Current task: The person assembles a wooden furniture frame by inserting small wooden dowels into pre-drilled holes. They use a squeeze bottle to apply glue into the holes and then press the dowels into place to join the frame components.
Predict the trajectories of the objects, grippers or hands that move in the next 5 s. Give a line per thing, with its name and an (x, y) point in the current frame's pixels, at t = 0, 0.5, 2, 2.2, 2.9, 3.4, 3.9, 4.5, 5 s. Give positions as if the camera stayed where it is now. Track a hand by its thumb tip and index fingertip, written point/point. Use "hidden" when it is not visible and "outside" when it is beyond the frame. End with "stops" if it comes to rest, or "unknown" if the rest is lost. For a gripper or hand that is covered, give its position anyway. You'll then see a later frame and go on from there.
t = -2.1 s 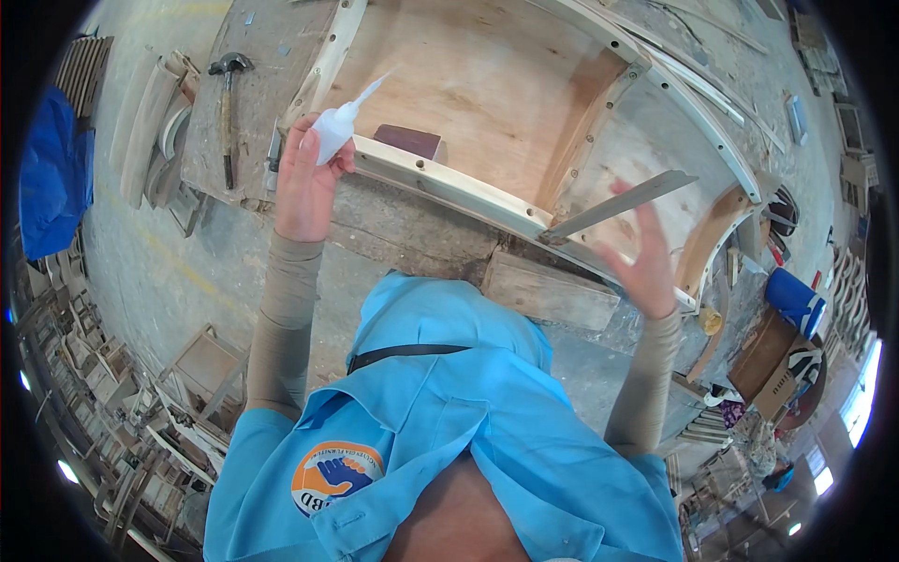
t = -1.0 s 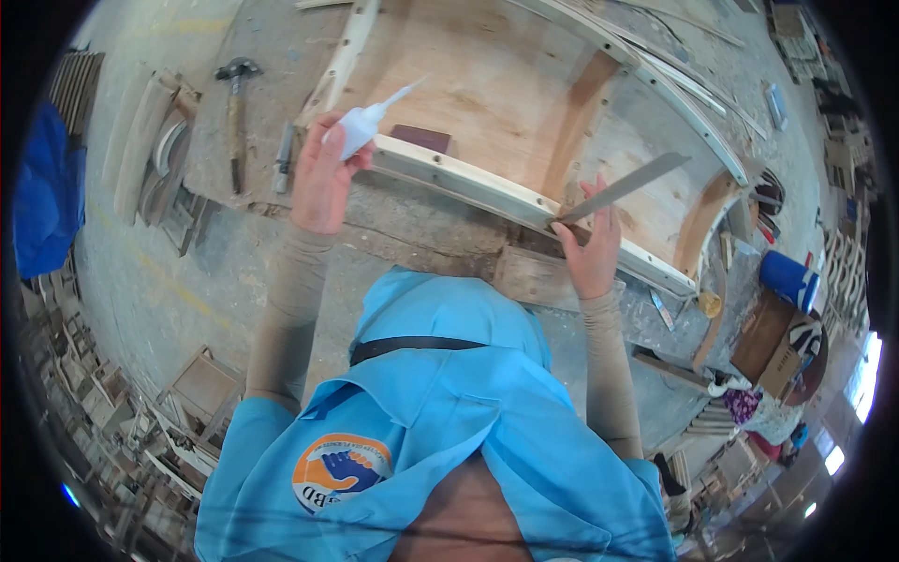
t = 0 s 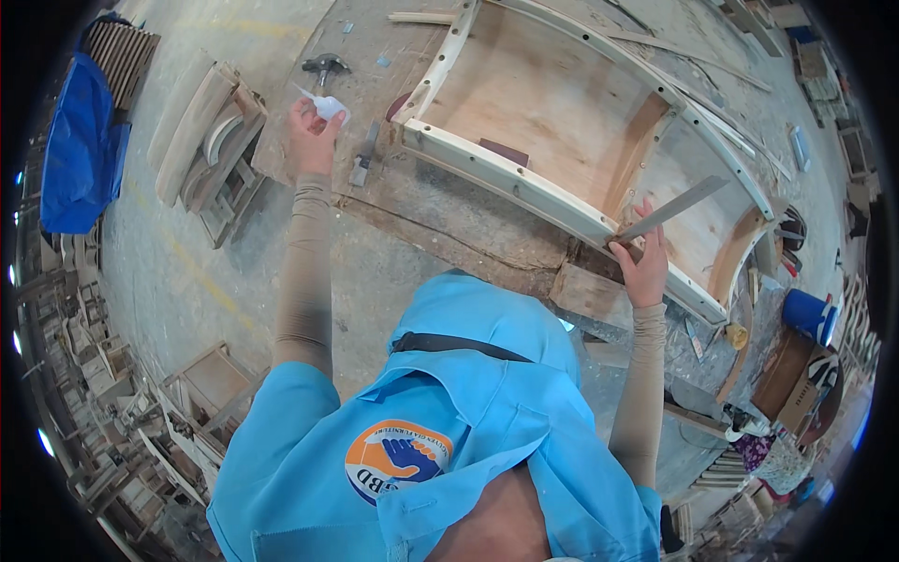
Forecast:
white squeeze glue bottle: (329, 110) (350, 102) stops
long flat metal blade: (671, 209) (674, 205) (674, 199) (672, 196) (674, 203) (680, 196) (674, 185) (683, 165) (637, 184)
left hand: (341, 113)/(311, 97) (361, 113)/(336, 85) (619, 232)/(623, 210) (622, 233)/(622, 218) (617, 230)/(625, 224) (621, 230)/(624, 218) (614, 226)/(601, 207) (613, 187)/(603, 183) (564, 202)/(556, 198)
right hand: (616, 245)/(640, 206) (620, 248)/(641, 200) (600, 240)/(627, 210) (597, 240)/(620, 212) (597, 241)/(614, 220) (600, 241)/(614, 225) (594, 242)/(611, 220) (638, 246)/(643, 228) (631, 274)/(639, 265)

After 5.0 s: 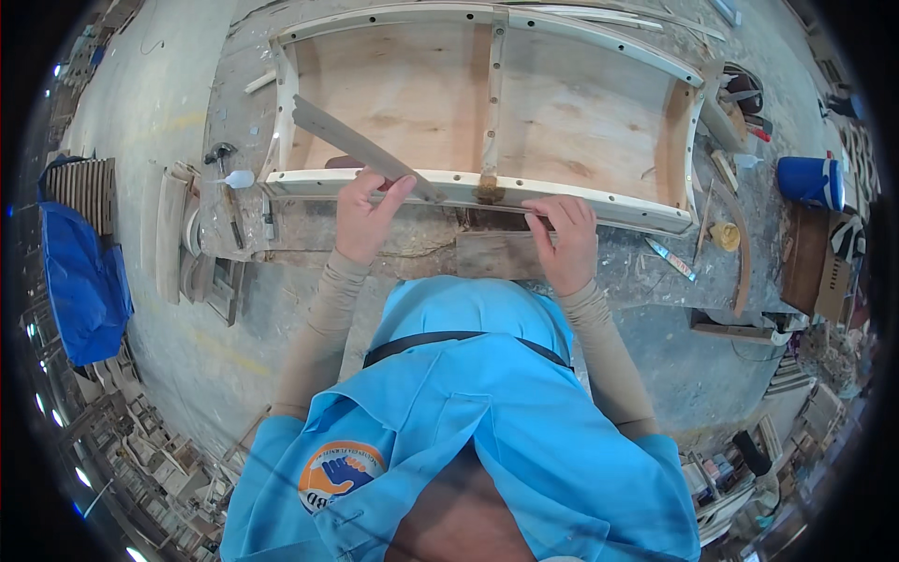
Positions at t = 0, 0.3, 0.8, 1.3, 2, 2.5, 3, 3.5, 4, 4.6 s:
white squeeze glue bottle: (240, 178) (240, 178) (240, 178) (240, 178) (240, 178) (240, 178) (240, 178) (240, 178) (240, 178) (219, 191)
long flat metal blade: (365, 149) (356, 166) (315, 197) (315, 207) (281, 227) (321, 221) stops
curved wooden furniture frame: (489, 114) (489, 114) (489, 114) (485, 117) (475, 128) (481, 132) (488, 148) (484, 148) (485, 150) (494, 151)
left hand: (409, 182)/(406, 180) (400, 198)/(396, 197) (354, 218)/(357, 217) (346, 225)/(350, 230) (289, 235)/(308, 237) (327, 227)/(311, 198) (473, 256)/(487, 207) (468, 251)/(495, 220) (238, 194)/(232, 192) (231, 184)/(225, 182)
right hand: (530, 219)/(534, 206) (498, 201)/(514, 161) (538, 173)/(541, 152) (536, 188)/(544, 182) (547, 158)/(553, 173) (539, 175)/(541, 182) (540, 203)/(545, 211) (542, 204)/(544, 209) (550, 209)/(546, 206) (727, 216)/(728, 216)

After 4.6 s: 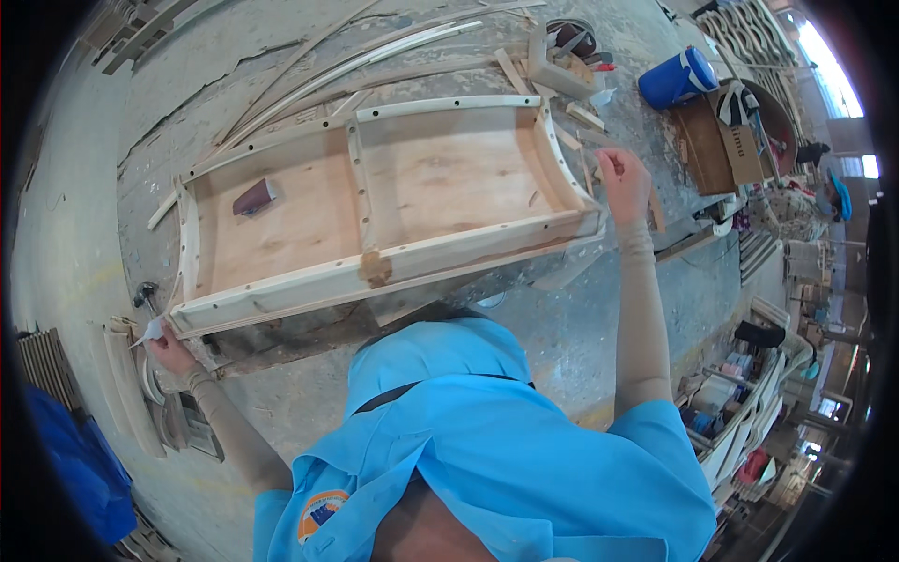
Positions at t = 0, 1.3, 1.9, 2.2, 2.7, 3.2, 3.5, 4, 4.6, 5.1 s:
white squeeze glue bottle: (156, 329) (244, 408) (230, 403) (228, 401) (230, 392) (232, 381) (236, 381) (237, 381) (245, 381) (268, 366)
left hand: (163, 319)/(158, 319) (258, 372)/(235, 364) (260, 355)/(239, 342) (262, 356)/(241, 341) (263, 350)/(243, 335) (263, 343)/(243, 324) (268, 341)/(247, 324) (266, 340)/(249, 322) (274, 342)/(259, 325) (271, 338)/(256, 318)
right hand: (599, 155)/(601, 154) (538, 94)/(534, 93) (396, 241)/(397, 238) (398, 244)/(393, 239) (405, 258)/(384, 238) (401, 287)/(398, 235) (393, 285)/(388, 233) (398, 270)/(383, 230) (397, 283)/(384, 233) unknown

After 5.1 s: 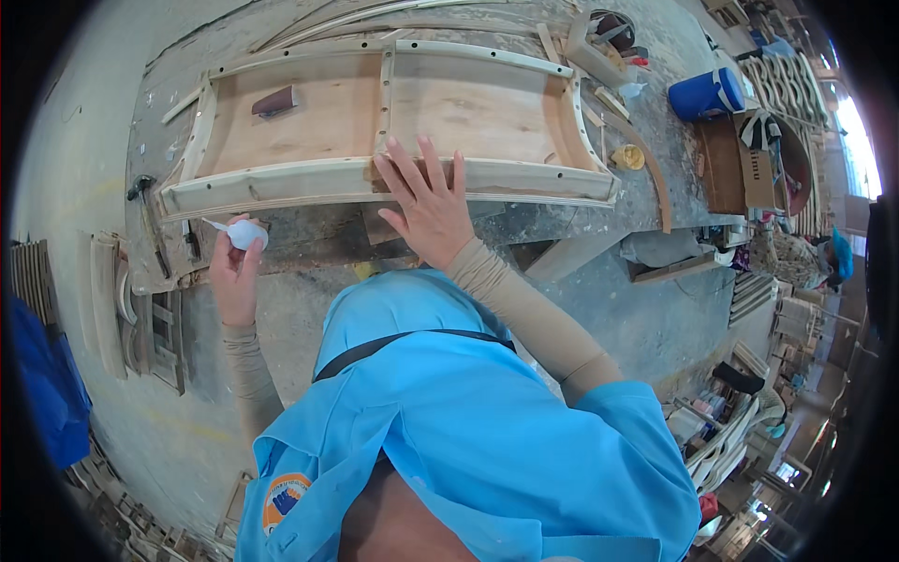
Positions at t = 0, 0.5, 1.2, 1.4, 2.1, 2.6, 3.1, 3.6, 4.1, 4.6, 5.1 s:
white squeeze glue bottle: (246, 235) (258, 229) (259, 238) (256, 238) (262, 232) (259, 251) (267, 278) (272, 258) (266, 250) (269, 247) (270, 243)
left hand: (256, 241)/(246, 217) (270, 239)/(259, 214) (273, 244)/(260, 224) (270, 243)/(257, 222) (273, 240)/(262, 217) (270, 257)/(253, 236) (282, 280)/(262, 264) (288, 262)/(267, 245) (282, 258)/(264, 237) (283, 257)/(267, 233) (286, 252)/(271, 229)

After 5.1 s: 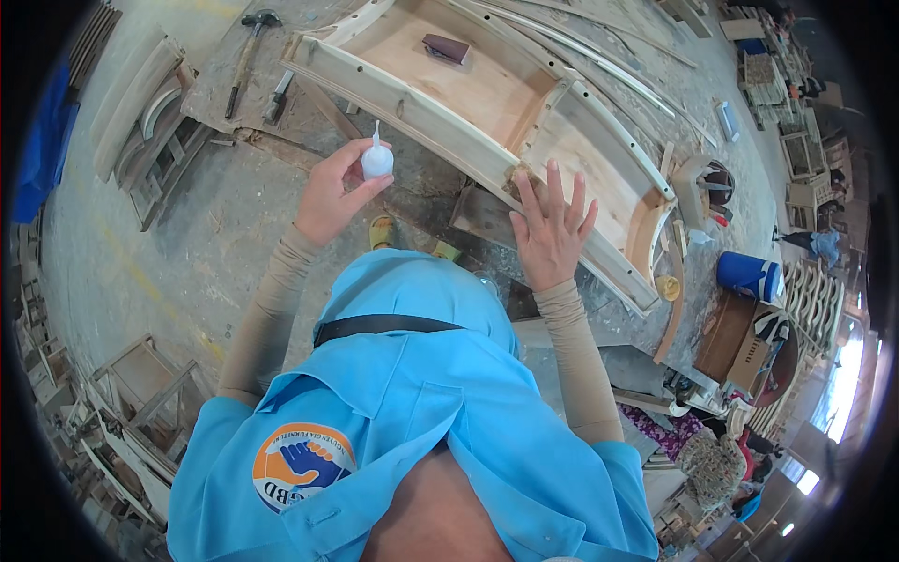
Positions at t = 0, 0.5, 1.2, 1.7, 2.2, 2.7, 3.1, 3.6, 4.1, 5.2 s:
white squeeze glue bottle: (377, 160) (377, 161) (380, 159) (382, 158) (385, 158) (376, 162) (371, 157) (364, 148) (372, 135) (394, 144)
right hand: (514, 215)/(519, 174) (505, 216)/(509, 175) (502, 210)/(515, 165) (483, 217)/(529, 173) (485, 215)/(521, 167) (489, 209)/(523, 164) unknown

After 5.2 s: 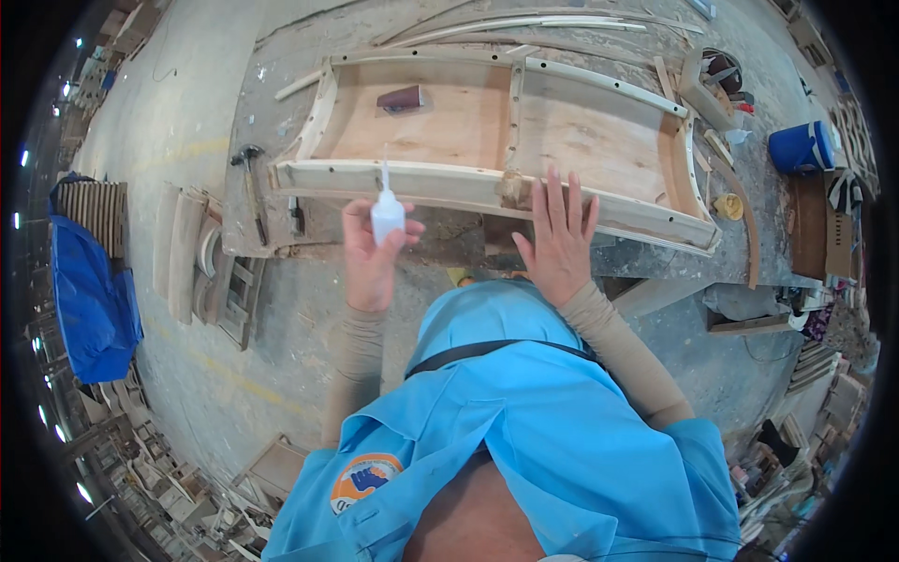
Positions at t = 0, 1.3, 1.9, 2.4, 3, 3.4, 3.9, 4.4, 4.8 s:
white squeeze glue bottle: (388, 218) (521, 237) (518, 237) (522, 234) (490, 238) (406, 260) (409, 240) (433, 214) (443, 212)
left hand: (398, 228)/(382, 192) (532, 244)/(511, 215) (532, 240)/(510, 219) (535, 238)/(513, 222) (507, 238)/(481, 216) (408, 266)/(400, 243) (393, 243)/(391, 226) (422, 212)/(419, 200) (443, 208)/(428, 197)
right hand: (519, 238)/(536, 181) (532, 213)/(512, 171) (530, 209)/(512, 164) (531, 208)/(513, 165) (535, 219)/(511, 181) (526, 223)/(497, 186) (535, 219)/(524, 165) (574, 218)/(589, 163) (574, 218)/(586, 164)

